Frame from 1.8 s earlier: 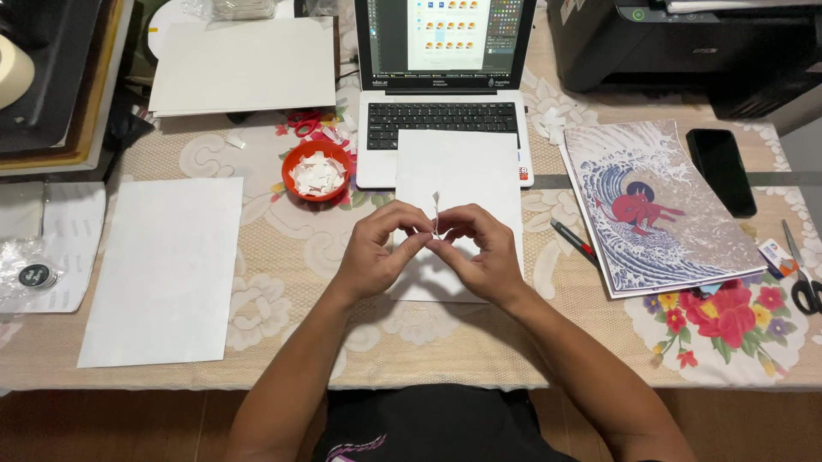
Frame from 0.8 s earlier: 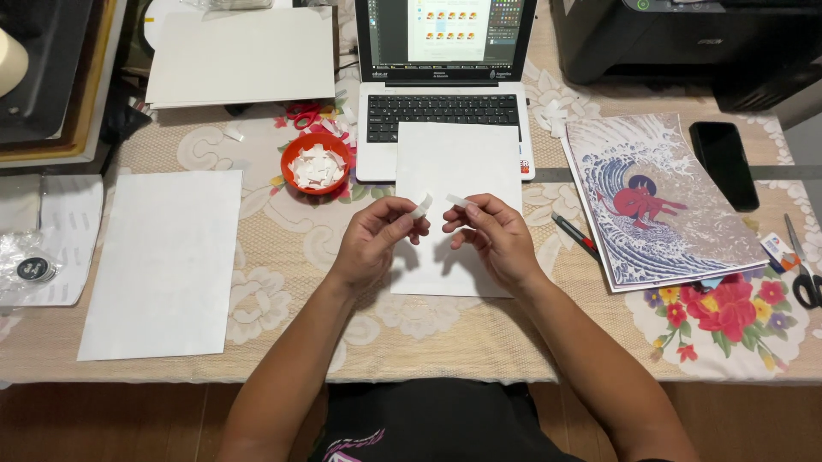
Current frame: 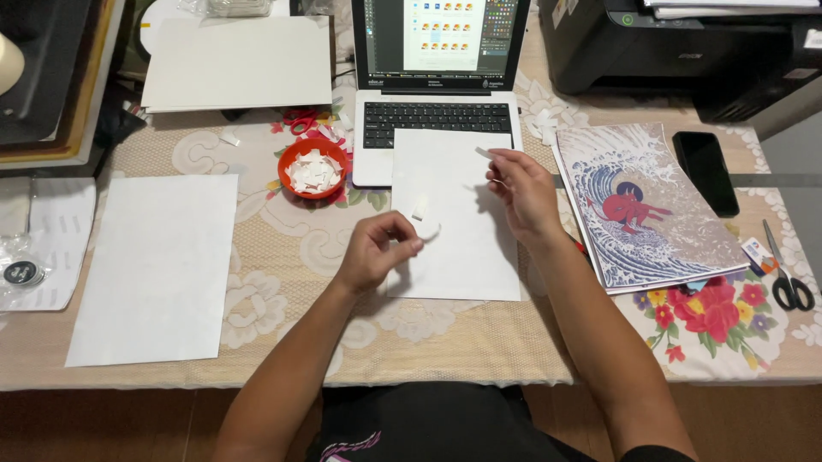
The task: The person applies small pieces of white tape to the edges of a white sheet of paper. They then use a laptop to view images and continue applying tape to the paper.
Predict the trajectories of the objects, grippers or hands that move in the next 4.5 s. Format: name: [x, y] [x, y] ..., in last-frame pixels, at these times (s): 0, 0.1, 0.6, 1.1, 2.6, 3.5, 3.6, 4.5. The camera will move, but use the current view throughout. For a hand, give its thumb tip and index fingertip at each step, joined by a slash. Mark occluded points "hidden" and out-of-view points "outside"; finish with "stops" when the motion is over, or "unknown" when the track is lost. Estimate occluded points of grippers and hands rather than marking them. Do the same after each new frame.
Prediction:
white paper sheet: [453, 214] [453, 214] [453, 214] [453, 214] [462, 210] [493, 206] [485, 201] [449, 198]
small white tape piece: [432, 235] [448, 271] [436, 297] [418, 244] [446, 304] [457, 286] [451, 284] [435, 294]
white tape backing strip: [484, 153] [445, 145] [347, 128] hidden hidden hidden hidden hidden
left hand: [423, 245]/[417, 241] [439, 282]/[431, 280] [430, 300]/[427, 297] [402, 245]/[406, 234] [408, 245]/[395, 231] [451, 249]/[454, 226] [448, 252]/[450, 235] [422, 251]/[420, 244]
right hand: [498, 162]/[494, 155] [458, 148]/[452, 141] [354, 123]/[351, 95] [431, 251]/[425, 227] [450, 306]/[441, 274] [459, 300]/[463, 282] [452, 298]/[457, 280] [442, 295]/[432, 276]

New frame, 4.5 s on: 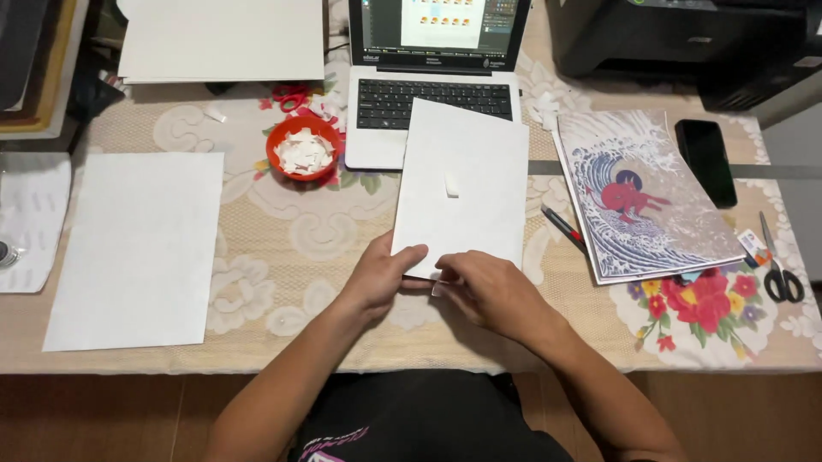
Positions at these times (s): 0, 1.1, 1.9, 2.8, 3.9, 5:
white paper sheet: [462, 195] [484, 208] [486, 207] [482, 205] [481, 222] [466, 232]
small white tape piece: [438, 287] [449, 303] [452, 297] [451, 292] hidden hidden
left hand: [430, 244]/[428, 237] [453, 255]/[453, 251] [451, 253]/[454, 254] [449, 254]/[451, 252] [458, 262]/[466, 253] [439, 256]/[444, 240]
right hand: [445, 289]/[437, 269] [462, 304]/[453, 297] [455, 293]/[459, 282] [459, 290]/[454, 285] [463, 293]/[462, 292] [449, 312]/[439, 303]

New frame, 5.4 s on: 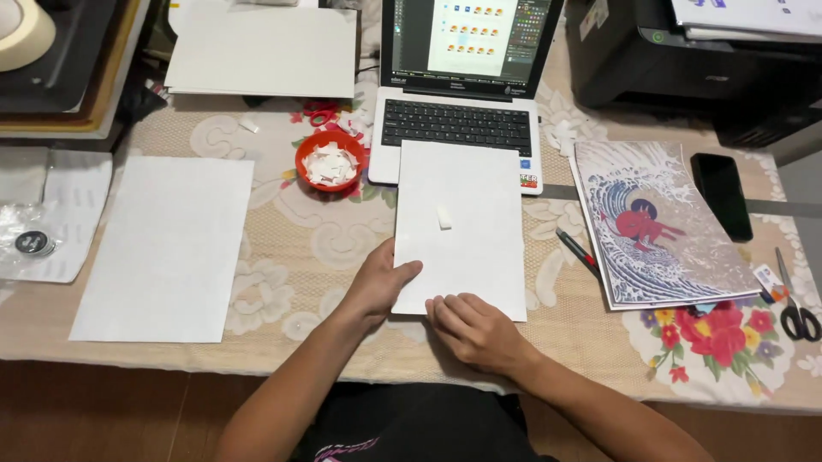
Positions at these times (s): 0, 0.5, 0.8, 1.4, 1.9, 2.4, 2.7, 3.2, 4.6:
white paper sheet: [460, 228] [481, 242] stops
small white tape piece: [444, 218] [444, 218] [471, 226] [466, 225] [478, 237] [488, 189] [421, 149] [534, 131] [531, 312]
left hand: [421, 261]/[417, 243] [440, 274]/[425, 248] [435, 270]/[408, 233] [441, 266]/[424, 236] [471, 258]/[467, 253] [443, 249]/[439, 246] [435, 255]/[432, 253] [438, 258]/[435, 255] [439, 260]/[404, 231]
right hand: [428, 321]/[436, 319] [468, 240]/[468, 228] [478, 235]/[476, 225] [475, 227]/[474, 225] [481, 251]/[475, 253] [498, 193]/[494, 197] [435, 144]/[432, 148] [547, 135]/[547, 131] [520, 318]/[527, 296]

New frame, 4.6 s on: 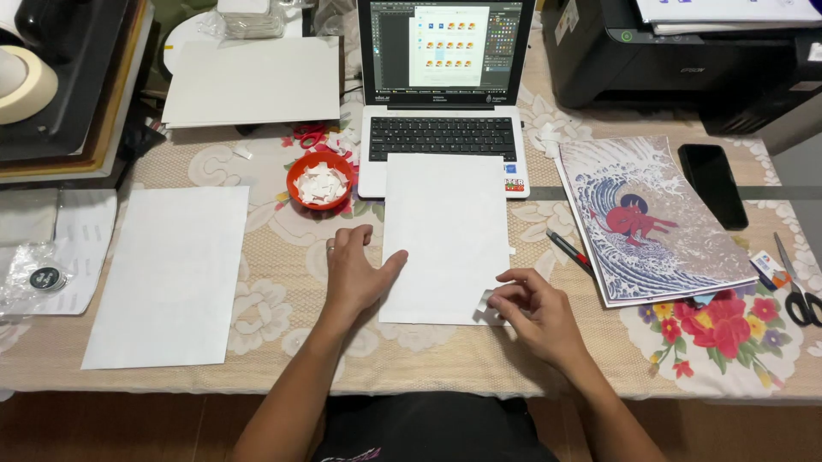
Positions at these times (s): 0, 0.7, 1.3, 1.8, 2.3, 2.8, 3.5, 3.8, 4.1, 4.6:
white paper sheet: [444, 237] [450, 242] [441, 231] [437, 225] [439, 206] [437, 204] [434, 201] [433, 199] [434, 194] [433, 192]
small white tape piece: [487, 300] [493, 306] [490, 314] [470, 313] [468, 309] [471, 307] [470, 298] [470, 296] [474, 298] [476, 303]
left hand: [405, 258]/[368, 233] [418, 240]/[384, 218] [383, 215]/[373, 201] [404, 235]/[395, 207] [397, 226]/[391, 201] [393, 223]/[387, 200] [391, 220]/[385, 196] stops
right hand: [492, 303]/[497, 281] [497, 306]/[496, 301] [493, 313]/[497, 300] [472, 316]/[477, 306] [469, 303]/[476, 297] [471, 296]/[476, 293] [474, 289]/[471, 283] [476, 291]/[480, 271] [475, 298]/[513, 244] [473, 280]/[496, 253]

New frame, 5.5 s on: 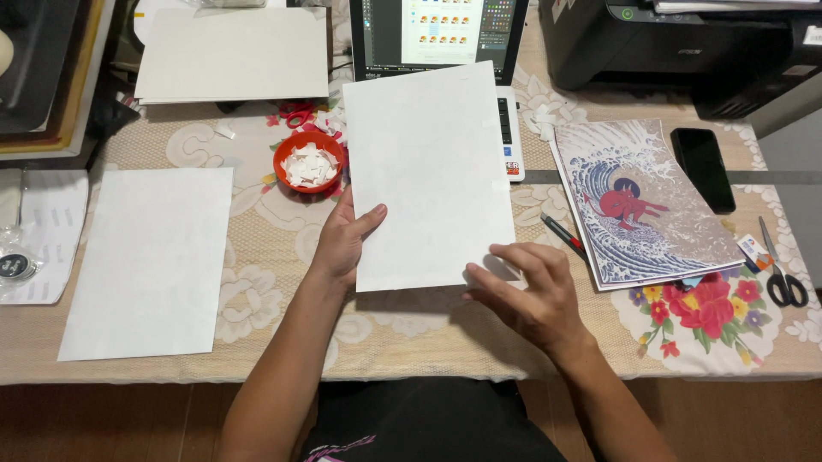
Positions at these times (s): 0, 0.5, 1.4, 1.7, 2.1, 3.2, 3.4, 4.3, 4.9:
white paper sheet: [429, 181] [431, 186] [439, 191] [433, 186] [439, 188] [436, 184] [436, 181] [411, 184] [87, 263]
left hand: [380, 203]/[373, 178] [383, 206]/[377, 182] [395, 211]/[387, 185] [387, 207]/[380, 183] [392, 209]/[385, 186] [389, 206]/[380, 182] [388, 205]/[380, 182] [366, 218]/[355, 181] [75, 273]/[34, 235]
right hand: [467, 292]/[466, 268] [470, 292]/[467, 278] [480, 286]/[480, 289] [479, 285]/[472, 276] [483, 286]/[481, 285] [485, 302]/[479, 292] [487, 286]/[484, 289] [475, 247]/[489, 211] [454, 323]/[445, 295]

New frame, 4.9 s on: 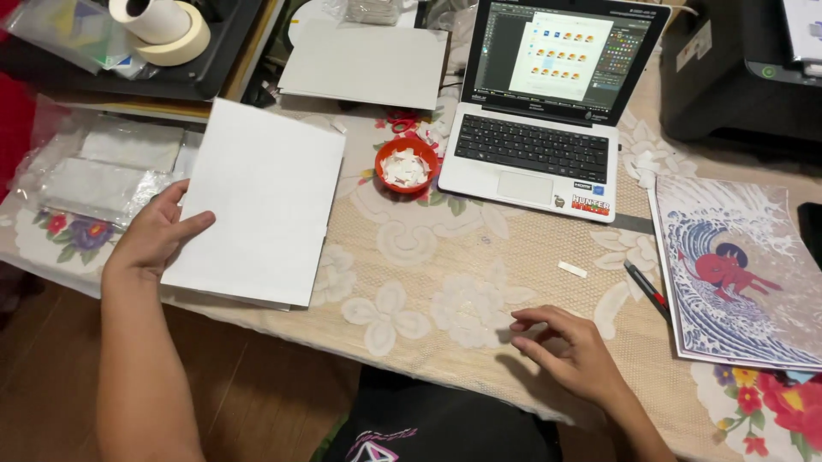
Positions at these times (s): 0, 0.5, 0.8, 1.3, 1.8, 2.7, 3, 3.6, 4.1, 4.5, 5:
white paper sheet: [257, 205] [254, 216] [246, 228] [266, 219] stops
glossy white panel: [365, 64] [365, 64] [365, 64] [365, 64] [368, 64] [358, 29] outside [501, 239] [502, 298] [489, 305] [486, 299]
left hand: [209, 219]/[186, 183] [218, 228]/[193, 201] [208, 234]/[189, 209] [244, 210]/[212, 196] [296, 77]/[286, 70] [271, 23]/[271, 32] outside [435, 123]/[425, 122] [472, 228]/[457, 200] [455, 246]/[442, 213] [453, 239]/[446, 215]
right hand: [517, 345]/[513, 316] [521, 347]/[517, 322] [521, 346]/[517, 321] [528, 337]/[527, 310] [531, 323]/[529, 305] [527, 322]/[525, 306] [534, 319]/[534, 299] [597, 337]/[572, 289] [559, 340]/[576, 309] [570, 314]/[584, 292] [570, 272]/[572, 269]

